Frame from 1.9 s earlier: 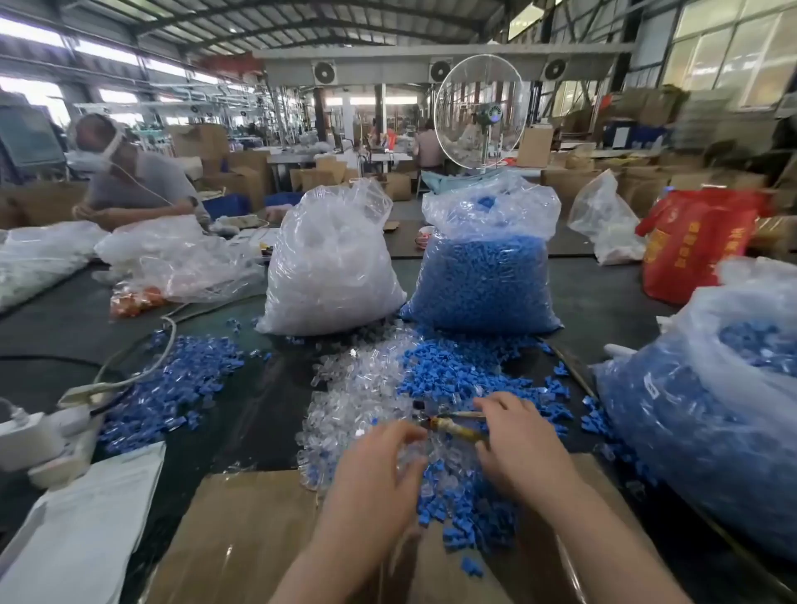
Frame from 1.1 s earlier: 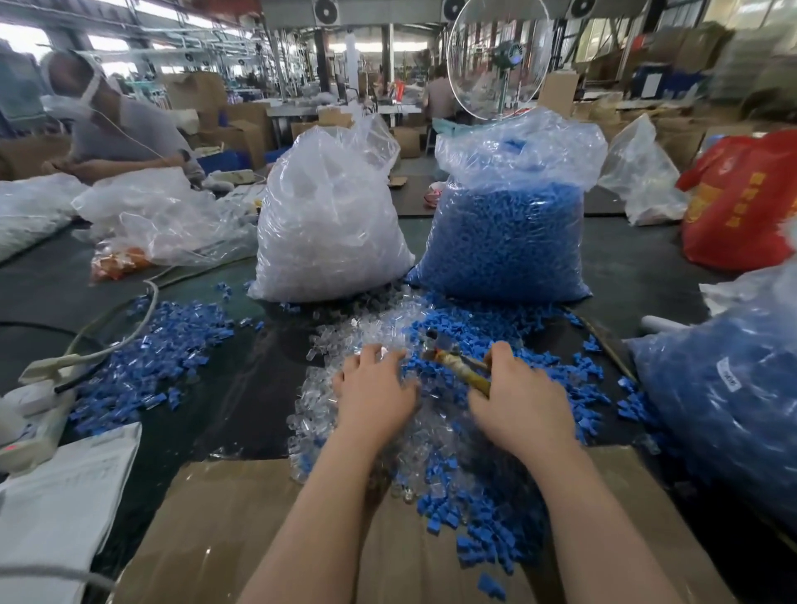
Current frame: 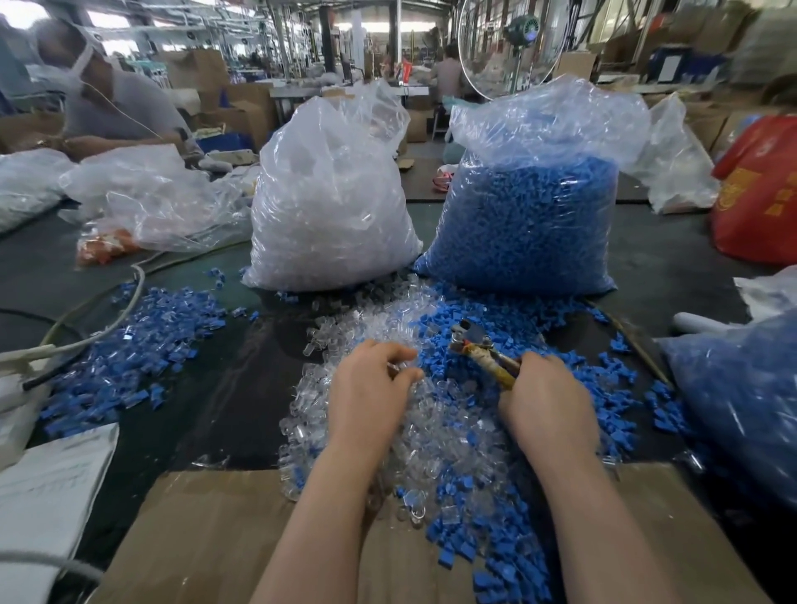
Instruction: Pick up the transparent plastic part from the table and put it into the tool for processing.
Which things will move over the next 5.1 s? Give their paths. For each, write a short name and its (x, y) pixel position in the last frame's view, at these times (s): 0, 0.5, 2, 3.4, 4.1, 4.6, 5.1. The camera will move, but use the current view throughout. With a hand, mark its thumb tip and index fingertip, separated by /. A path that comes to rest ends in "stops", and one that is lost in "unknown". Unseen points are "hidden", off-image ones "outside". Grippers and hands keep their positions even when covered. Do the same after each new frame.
pliers with yellow taped handle: (486, 357) (486, 354) (492, 312) (482, 313) (457, 350) stops
small transparent plastic part: (398, 366) (405, 364) (442, 336) (452, 337) (417, 322) stops
left hand: (420, 361)/(417, 350) (416, 363)/(420, 352) (441, 342)/(437, 334) (444, 339)/(446, 338) (409, 323)/(409, 319) stops
right hand: (509, 384)/(520, 376) (507, 379)/(518, 375) (456, 332)/(460, 341) (457, 335)/(455, 348) (450, 376)/(466, 379) (450, 387)/(459, 377) (468, 395)/(459, 383)

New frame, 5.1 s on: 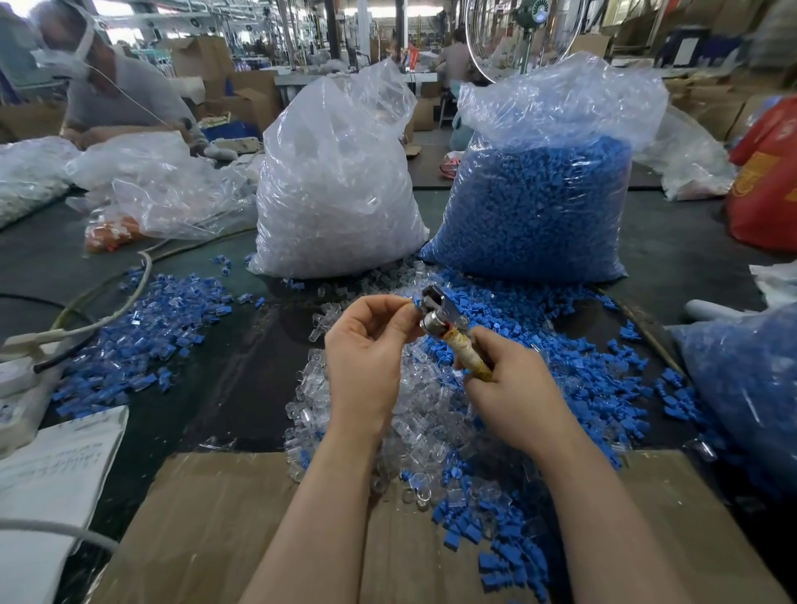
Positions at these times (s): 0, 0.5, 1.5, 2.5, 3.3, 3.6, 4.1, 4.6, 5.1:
pliers with yellow taped handle: (457, 338) (494, 334) (495, 353) (499, 316) (506, 299) (493, 302) (500, 299) (491, 303) (483, 317)
small transparent plastic part: (418, 306) (257, 329) (239, 368) stops
small transparent plastic part: hidden hidden (360, 356) (417, 324) (444, 324) (451, 320) (461, 322) (462, 325) (435, 309)
left hand: (411, 310)/(413, 307) (264, 339)/(262, 334) (361, 352)/(363, 340) (425, 338)/(417, 317) (447, 334)/(441, 324) (449, 328)/(448, 323) (459, 330)/(461, 323) (461, 334)/(460, 326) (433, 316)/(429, 313)
right hand: (474, 381)/(465, 369) (511, 350)/(511, 340) (522, 376)/(532, 372) (501, 346)/(500, 338) (467, 327)/(478, 331) (461, 328)/(471, 333) (474, 323)/(476, 329) (472, 329)/(471, 336) (472, 346)/(472, 351)

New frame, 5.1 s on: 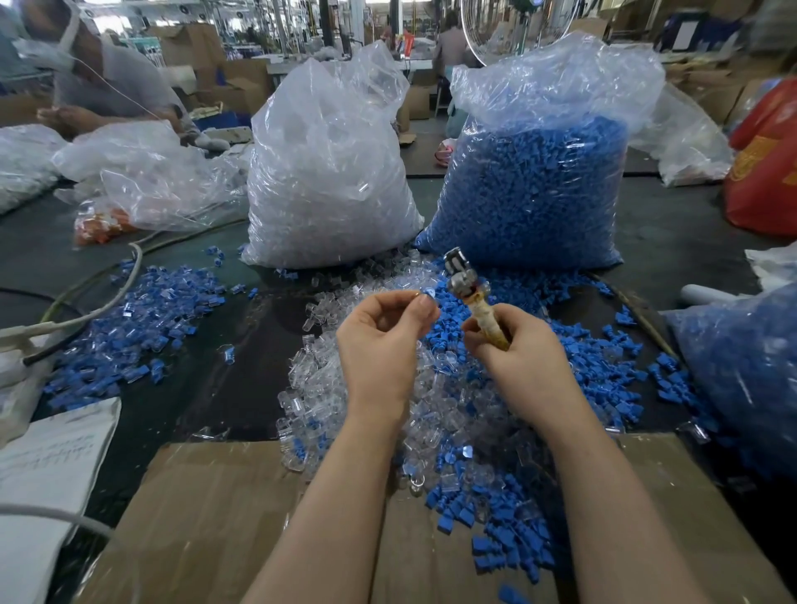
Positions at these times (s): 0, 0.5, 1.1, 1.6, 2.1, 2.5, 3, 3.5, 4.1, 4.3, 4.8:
pliers with yellow taped handle: (477, 303) (462, 322) (459, 324) (494, 325) (497, 339) (494, 340) (485, 326) (486, 298) stops
small transparent plastic part: (427, 295) (418, 292) (423, 294) (262, 318) (253, 331) (245, 342) stops
small transparent plastic part: hidden hidden hidden hidden hidden hidden (367, 340) (426, 319) (437, 317) (451, 321) (457, 316)
left hand: (426, 303)/(422, 300) (415, 298)/(413, 294) (419, 301)/(417, 296) (269, 324)/(268, 324) (288, 319)/(279, 308) (362, 340)/(359, 336) (370, 338)/(369, 334) (442, 332)/(437, 303) (431, 313)/(431, 307) (445, 321)/(439, 315) (452, 322)/(455, 315)
right hand: (465, 333)/(466, 337) (460, 360)/(464, 346) (473, 368)/(464, 359) (512, 342)/(512, 328) (523, 361)/(531, 355) (518, 361)/(526, 356) (504, 343)/(510, 342) (472, 321)/(481, 327) (461, 312)/(472, 326) (460, 315)/(474, 328) (465, 312)/(483, 330)

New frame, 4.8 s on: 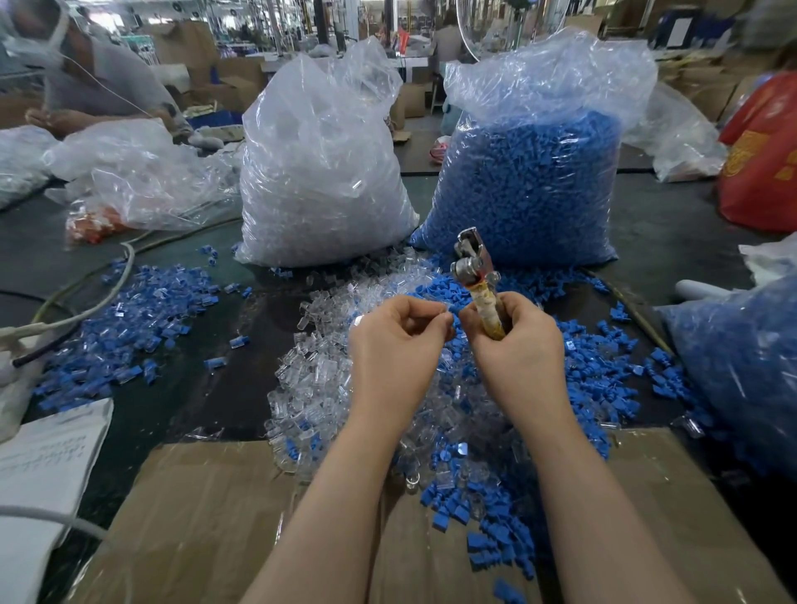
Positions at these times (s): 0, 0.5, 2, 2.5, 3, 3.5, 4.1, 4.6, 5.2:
pliers with yellow taped handle: (481, 289) (481, 287) (461, 321) (482, 320) (494, 337) (488, 341) (484, 345) (483, 343) (483, 324)
small transparent plastic part: (451, 313) (451, 311) (424, 289) (267, 307) (247, 329) (226, 352) stops
small transparent plastic part: hidden hidden hidden hidden hidden hidden (356, 343) (374, 307) (396, 315)
left hand: (446, 320)/(449, 312) (452, 320)/(451, 314) (420, 296)/(418, 292) (274, 315)/(273, 312) (249, 328)/(224, 330) (360, 336)/(362, 330) (352, 337)/(355, 332) (377, 305)/(382, 302) (408, 330)/(404, 300)
right hand: (459, 309)/(477, 327) (462, 314)/(462, 316) (471, 355)/(462, 351) (484, 332)/(488, 321) (514, 353)/(525, 351) (506, 362)/(518, 353) (503, 360)/(509, 355) (500, 360)/(507, 358) (492, 346)/(504, 345)

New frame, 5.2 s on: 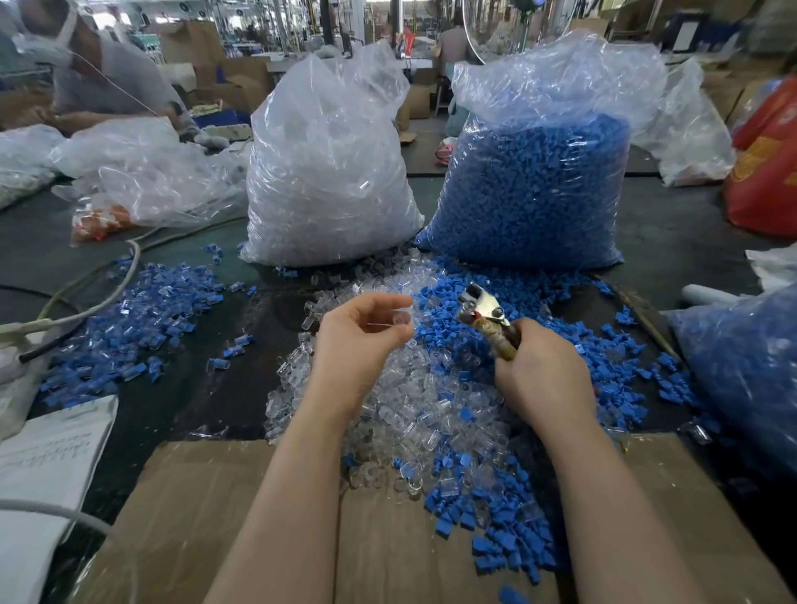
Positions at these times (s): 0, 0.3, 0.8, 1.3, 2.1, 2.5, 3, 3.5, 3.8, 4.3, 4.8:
pliers with yellow taped handle: (489, 326) (510, 328) (504, 337) (516, 341) (508, 325) (487, 329) (480, 336) (484, 308) (489, 306) stops
small transparent plastic part: (402, 316) (405, 318) (415, 310) (413, 318) (428, 321) (425, 321) (424, 322) (437, 321) (439, 318) (455, 320) (460, 318)
left hand: (414, 332)/(411, 302) (422, 332)/(395, 312) (420, 320)/(416, 307) (415, 329)/(414, 318) (428, 329)/(424, 322) (425, 329)/(421, 322) (424, 329)/(420, 322) (437, 331)/(435, 322) (437, 326)/(435, 319) (453, 328)/(454, 321) (466, 324)/(463, 314)
right hand: (498, 349)/(510, 348) (529, 352)/(540, 342) (517, 352)/(533, 356) (532, 364)/(545, 359) (516, 345)/(534, 345) (500, 346)/(509, 350) (484, 350)/(496, 347) (462, 328)/(468, 326) (458, 329)/(470, 331) (463, 323)/(482, 338) (465, 322)/(474, 329)

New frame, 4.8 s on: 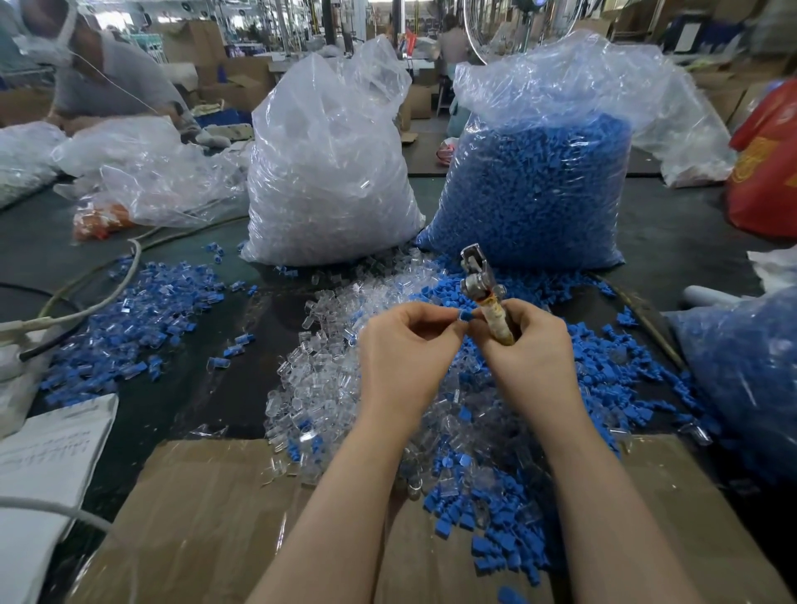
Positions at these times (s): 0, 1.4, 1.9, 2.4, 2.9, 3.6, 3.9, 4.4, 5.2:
pliers with yellow taped handle: (489, 301) (473, 331) (478, 327) (520, 335) (512, 341) (516, 333) (490, 343) (487, 342) (497, 325)
small transparent plastic part: (461, 318) (437, 305) (382, 293) (249, 330) (254, 344) stops
left hand: (466, 324)/(464, 314) (431, 312)/(429, 303) (377, 299)/(373, 292) (254, 338)/(253, 332) (392, 341)/(381, 318) (384, 338)/(386, 340) (393, 340)/(394, 326) (417, 349)/(415, 351) (409, 347)/(411, 349)
right hand: (466, 321)/(474, 329) (482, 364)/(462, 353) (486, 351)/(486, 349) (533, 355)/(542, 360) (523, 358)/(533, 353) (527, 353)/(539, 350) (499, 357)/(509, 360) (493, 355)/(502, 356) (502, 341)/(509, 339)

